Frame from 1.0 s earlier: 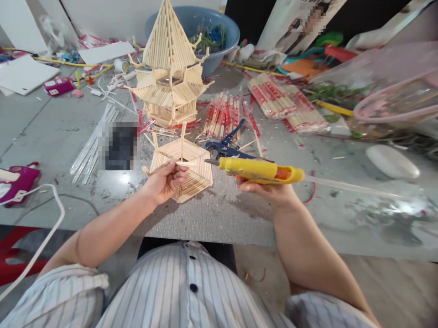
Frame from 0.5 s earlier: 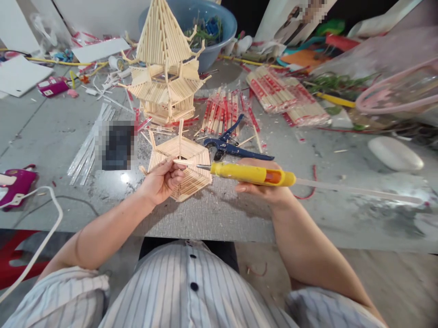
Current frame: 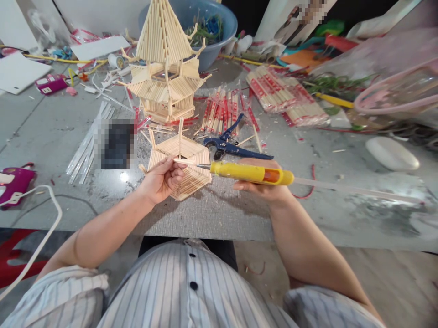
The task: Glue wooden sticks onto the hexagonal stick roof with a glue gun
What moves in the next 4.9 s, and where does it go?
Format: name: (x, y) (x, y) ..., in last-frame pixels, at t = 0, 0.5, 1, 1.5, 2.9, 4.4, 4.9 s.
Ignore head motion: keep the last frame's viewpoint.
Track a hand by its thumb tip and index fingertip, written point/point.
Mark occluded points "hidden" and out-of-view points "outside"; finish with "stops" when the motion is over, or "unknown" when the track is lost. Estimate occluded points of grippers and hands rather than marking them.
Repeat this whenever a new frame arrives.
yellow hot glue gun: (249, 173) (250, 173) (250, 171) (250, 173) (252, 173) (250, 174) (249, 161)
right hand: (232, 189)/(241, 185) (232, 188)/(243, 185) (231, 186)/(242, 185) (231, 188)/(240, 186) (230, 189)/(241, 186) (232, 188)/(243, 187) (231, 179)/(235, 167)

